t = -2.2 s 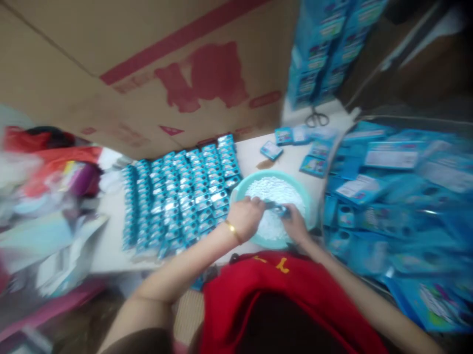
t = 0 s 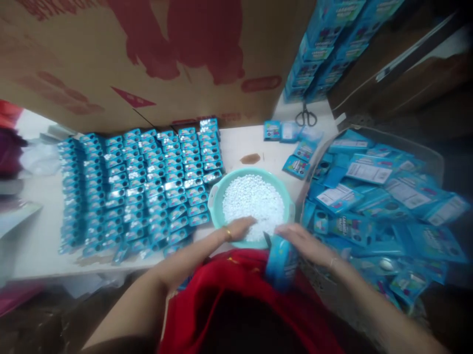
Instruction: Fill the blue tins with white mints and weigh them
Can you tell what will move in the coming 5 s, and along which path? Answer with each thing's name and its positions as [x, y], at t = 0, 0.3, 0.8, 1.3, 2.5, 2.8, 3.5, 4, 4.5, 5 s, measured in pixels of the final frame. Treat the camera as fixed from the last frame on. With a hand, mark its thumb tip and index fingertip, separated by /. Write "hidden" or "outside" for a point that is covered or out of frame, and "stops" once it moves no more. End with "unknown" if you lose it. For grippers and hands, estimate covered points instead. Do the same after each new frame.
metal scoop: [259, 221] [260, 216] [248, 210] [257, 209] [254, 208] [258, 205] [254, 211] [252, 214] [259, 205] hidden
blue mint box: [284, 206] [287, 288] [271, 216] [268, 216] [277, 206] [271, 210] [286, 200] [276, 206] [272, 211] [285, 201]
left hand: [248, 230]/[257, 224] [249, 226]/[253, 218] [232, 215]/[240, 210] [245, 213]/[246, 213] [239, 215]/[245, 209] [249, 215]/[250, 214] [244, 222]/[252, 219] [236, 219]/[244, 212] [247, 212]/[250, 209] [244, 214]/[251, 212]

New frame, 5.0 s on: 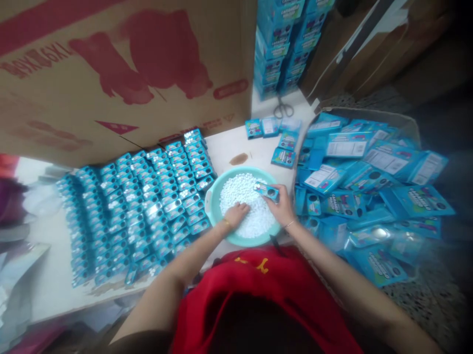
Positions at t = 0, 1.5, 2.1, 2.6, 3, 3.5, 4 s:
metal scoop: hidden [245, 201] [245, 215] [235, 221] [214, 241] [86, 313] [117, 258]
blue mint box: [268, 192] [249, 211] [266, 197] [254, 212] [215, 252] [97, 312] hidden
left hand: [242, 213]/[249, 210] [239, 212]/[236, 198] [237, 222]/[239, 218] [234, 234]/[229, 220] [209, 264]/[206, 249] [95, 313]/[96, 306] [124, 269]/[125, 257]
right hand: [264, 197]/[270, 188] [248, 216]/[252, 205] [263, 203]/[269, 195] [248, 219]/[253, 206] [215, 259]/[208, 239] [199, 243]/[201, 231] [240, 162]/[248, 160]

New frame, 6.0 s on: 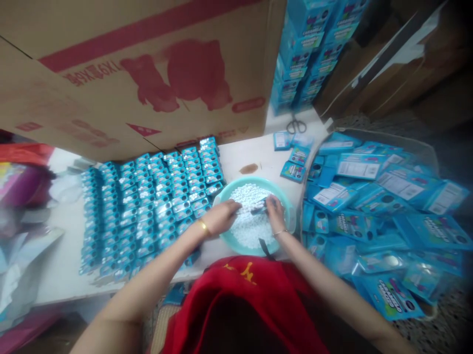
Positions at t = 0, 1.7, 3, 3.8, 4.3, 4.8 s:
metal scoop: [249, 207] [249, 213] hidden [257, 205] [258, 212] [260, 229]
blue mint box: [260, 206] [267, 208] [270, 202] stops
left hand: [236, 215]/[243, 211] [236, 220]/[241, 215] [250, 236]/[254, 230] [244, 210]/[248, 210] [249, 219]/[254, 217] [250, 236]/[253, 229]
right hand: [268, 198]/[269, 196] [271, 207]/[273, 205] [279, 196]/[279, 199] unknown

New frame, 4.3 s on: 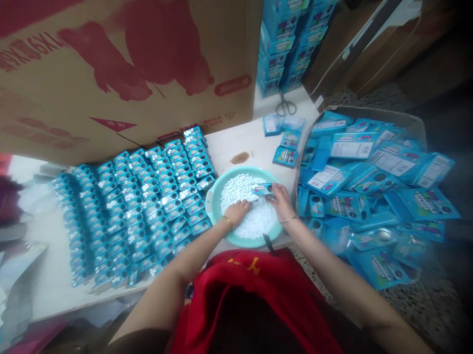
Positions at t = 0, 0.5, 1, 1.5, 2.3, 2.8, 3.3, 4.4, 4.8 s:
metal scoop: [253, 203] [256, 221] [248, 199] [242, 184] [245, 212] [245, 198] [246, 198] [242, 188] [249, 197]
blue mint box: [263, 191] [264, 192] [260, 195] [253, 197] [257, 194] [256, 197] [244, 207] [212, 140] [212, 140]
blue mint box: [272, 124] [272, 124] [272, 124] [272, 124] [272, 124] [272, 124] [272, 124] [262, 133] [283, 201]
left hand: [244, 211]/[250, 208] [247, 229]/[250, 221] [236, 206]/[242, 200] [234, 197]/[232, 192] [237, 220]/[241, 213] [233, 204]/[234, 204] [239, 208]/[239, 198] [233, 190]/[239, 188] [242, 202]/[247, 199]
right hand: [274, 184]/[273, 187] [271, 185]/[271, 187] [259, 193]/[261, 190] [264, 191]/[261, 193] [265, 188]/[265, 189] [259, 192]/[258, 192] unknown

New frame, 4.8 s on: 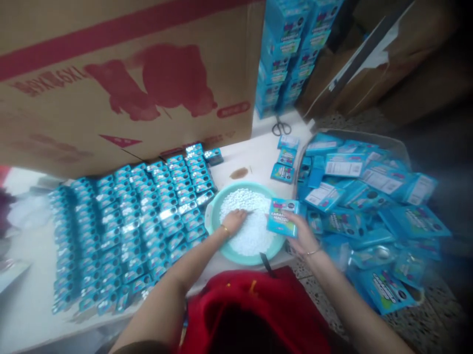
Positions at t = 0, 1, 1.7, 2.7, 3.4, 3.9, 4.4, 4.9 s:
metal scoop: [249, 212] [248, 224] [238, 199] [249, 222] [247, 209] [247, 214] [247, 219] [257, 216]
blue mint box: [283, 217] [266, 223] [267, 220] [263, 215] [269, 216] [273, 212] [262, 213] [260, 218]
left hand: [242, 218]/[247, 215] [236, 230]/[240, 225] [229, 207]/[233, 205] [233, 224]/[240, 223] [237, 211]/[239, 210] [244, 238]/[250, 239] [235, 220]/[241, 221] [246, 222]/[251, 218]
right hand: [284, 211]/[278, 206] [270, 231]/[269, 220] [270, 229]/[273, 219] [269, 225]/[268, 214] [271, 224]/[274, 214] [272, 220]/[279, 212] [267, 221]/[266, 211] [265, 226]/[261, 213]

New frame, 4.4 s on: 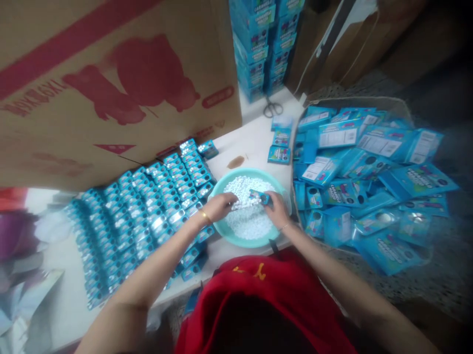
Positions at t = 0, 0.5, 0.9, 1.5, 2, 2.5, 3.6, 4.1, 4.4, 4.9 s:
metal scoop: [245, 205] [253, 200] [242, 192] [257, 218] [250, 199] [248, 204] [256, 212] [248, 202] [245, 196] [217, 151]
blue mint box: [260, 198] [260, 202] [265, 194] [266, 192] [256, 199] [255, 203] [268, 192] [254, 202] [251, 201] [226, 160]
left hand: [233, 207]/[239, 207] [243, 207]/[248, 203] [236, 200]/[239, 198] [244, 220]/[254, 217] [242, 204]/[244, 205] [246, 206]/[242, 208] [249, 217]/[251, 213] [239, 206]/[239, 208] [239, 208]/[240, 196] [221, 159]/[217, 160]
right hand: [266, 204]/[263, 194] [265, 209]/[259, 197] [267, 201]/[268, 191] [267, 198]/[270, 189] [264, 207]/[257, 196] [261, 210]/[255, 199] [267, 199]/[274, 189] [261, 208]/[257, 198] [255, 205]/[255, 195] [255, 130]/[262, 123]

